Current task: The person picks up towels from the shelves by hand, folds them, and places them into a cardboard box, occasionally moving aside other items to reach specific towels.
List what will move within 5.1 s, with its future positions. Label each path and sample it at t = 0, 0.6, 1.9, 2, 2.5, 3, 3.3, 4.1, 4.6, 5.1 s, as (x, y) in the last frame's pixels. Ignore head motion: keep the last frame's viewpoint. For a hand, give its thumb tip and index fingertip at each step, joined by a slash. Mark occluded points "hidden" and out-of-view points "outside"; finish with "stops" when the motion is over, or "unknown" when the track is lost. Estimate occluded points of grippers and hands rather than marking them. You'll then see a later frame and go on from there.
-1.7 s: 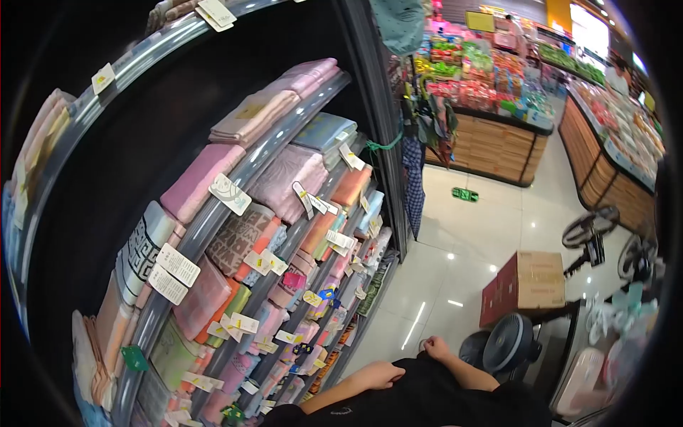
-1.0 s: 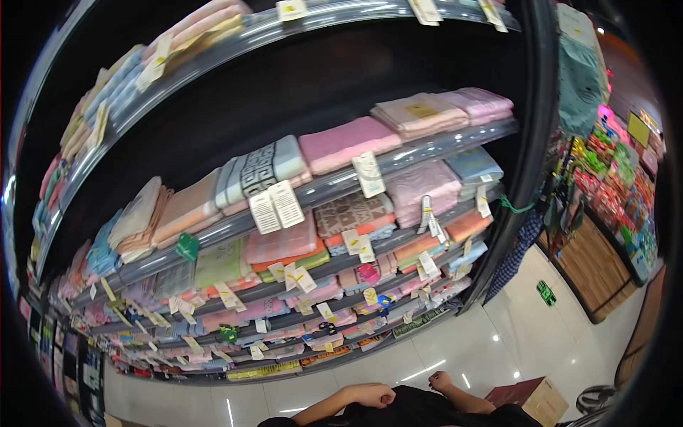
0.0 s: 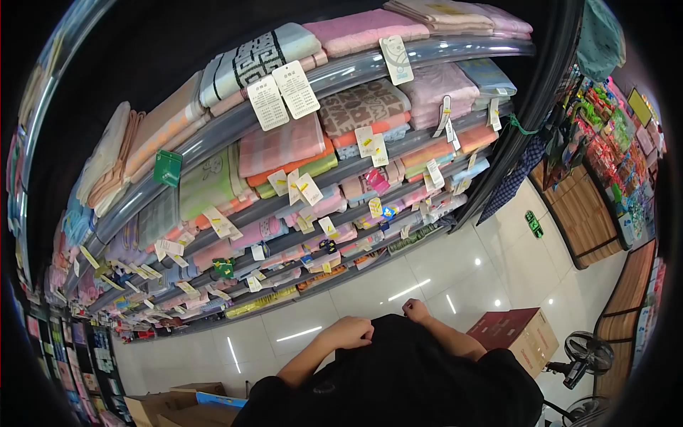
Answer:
pink towel with polka-dot band: (257, 232) (257, 232) (257, 232) (257, 232) (257, 232) (257, 232) (263, 231) (274, 281) (330, 339) (344, 369)
left hand: (369, 343)/(365, 339) (360, 347)/(359, 345) (306, 368)/(306, 364) (304, 369)/(303, 366) (307, 366)/(305, 362) (276, 320)/(272, 313) (255, 247)/(247, 233) (260, 286)/(258, 277) (310, 339)/(311, 330) (336, 361)/(341, 352)
right hand: (402, 307)/(405, 308) (399, 308)/(401, 309) (336, 319)/(339, 318) (316, 311)/(320, 310) (254, 257)/(261, 259) (266, 261)/(268, 265) (302, 310)/(303, 312) (346, 305)/(342, 308) (374, 312)/(350, 312) (373, 351)/(357, 334)

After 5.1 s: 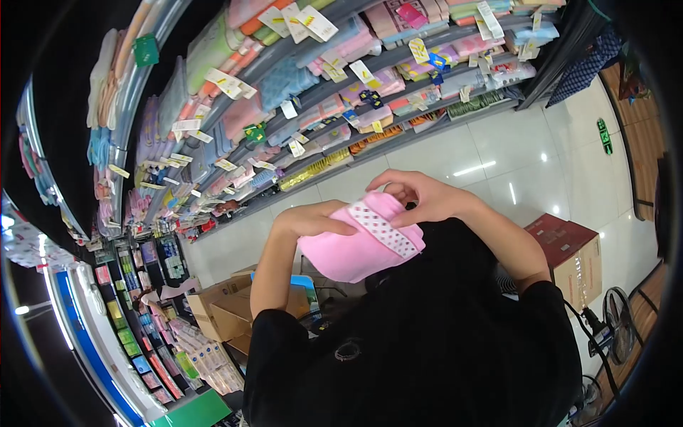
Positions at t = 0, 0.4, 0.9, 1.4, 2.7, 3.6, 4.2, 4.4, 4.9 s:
pink towel with polka-dot band: (361, 241) (359, 191) (284, 139) (283, 102) (289, 89) (282, 89) stops
left hand: (349, 229)/(361, 219) (318, 180)/(356, 172) (256, 157)/(270, 145) (260, 104)/(263, 97) (272, 112)/(271, 95) (288, 107)/(290, 107) (351, 212)/(355, 215) (364, 226)/(368, 229) (368, 228)/(369, 230)
right hand: (392, 219)/(376, 193) (372, 167)/(370, 158) (296, 149)/(305, 133) (278, 99)/(286, 82) (292, 100)/(300, 89) (303, 111)/(307, 102) (430, 149)/(431, 150) (412, 155)/(415, 156) (401, 176)/(404, 175)

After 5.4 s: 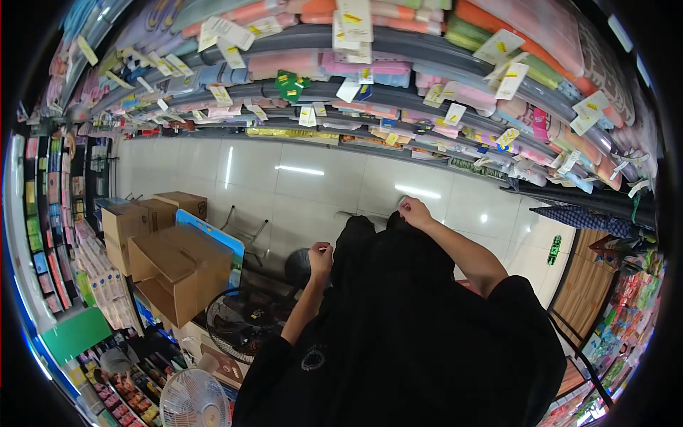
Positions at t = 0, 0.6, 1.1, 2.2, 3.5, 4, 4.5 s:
left hand: (329, 249)/(326, 244) (276, 252)/(271, 243) (175, 273)/(164, 277) (136, 248)/(133, 249) (116, 212)/(114, 223) (98, 205)/(95, 208) (99, 206)/(98, 207)
right hand: (399, 208)/(401, 208) (326, 206)/(327, 206) (254, 211)/(258, 212) (171, 195)/(175, 194) (127, 162)/(128, 162) (126, 157)/(128, 157) (123, 163)/(125, 163)

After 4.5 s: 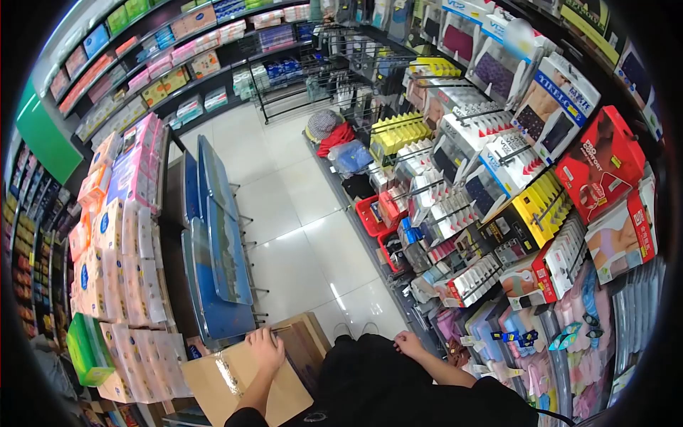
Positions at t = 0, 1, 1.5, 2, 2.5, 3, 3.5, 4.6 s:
left hand: (279, 338)/(270, 329) (280, 340)/(271, 332) (283, 341)/(273, 333) (284, 342)/(273, 332) (280, 339)/(269, 332) (284, 308)/(283, 306) (291, 277)/(293, 271) (280, 187)/(277, 189)
right hand: (396, 338)/(396, 339) (391, 328)/(393, 329) (391, 327)/(392, 329) (392, 327)/(392, 328) (390, 314)/(389, 317) (367, 273)/(365, 277) (365, 244)/(363, 246) (328, 189)/(327, 193)

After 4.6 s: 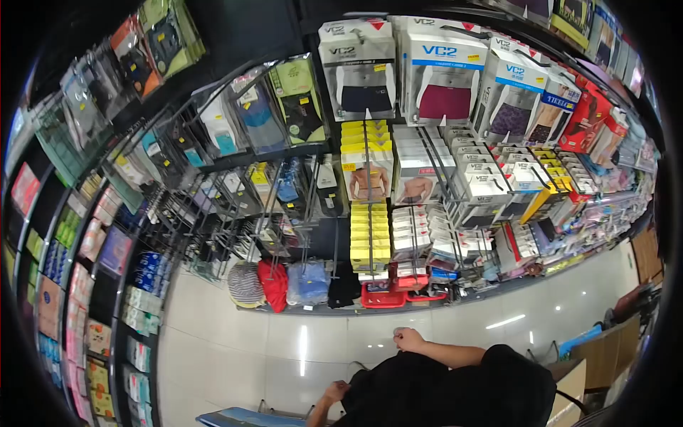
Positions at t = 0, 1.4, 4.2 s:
left hand: (350, 384)/(348, 387) (373, 380)/(368, 380) (369, 382)/(371, 383)
right hand: (395, 340)/(395, 342) (433, 362)/(430, 364) (416, 358)/(417, 359)

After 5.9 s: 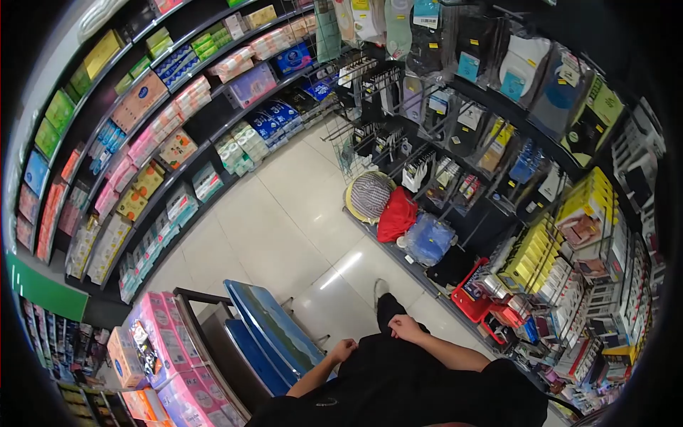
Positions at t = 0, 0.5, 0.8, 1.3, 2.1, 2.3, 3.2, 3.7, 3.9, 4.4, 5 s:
left hand: (357, 344)/(356, 347) (345, 305)/(346, 306) (342, 293)/(344, 294) (336, 285)/(339, 285) (327, 247)/(329, 247) (318, 237)/(322, 239) (303, 235)/(297, 236) (314, 232)/(311, 235) (328, 234)/(332, 239) (342, 270)/(350, 275) (357, 299)/(358, 303)
right hand: (389, 323)/(389, 326) (381, 266)/(381, 268) (390, 250)/(389, 254) (377, 244)/(377, 248) (376, 228)/(374, 234) (361, 221)/(360, 225) (337, 217)/(337, 220) (337, 233)/(337, 237) (340, 245)/(339, 246) (332, 271)/(343, 255) (360, 294)/(371, 279)

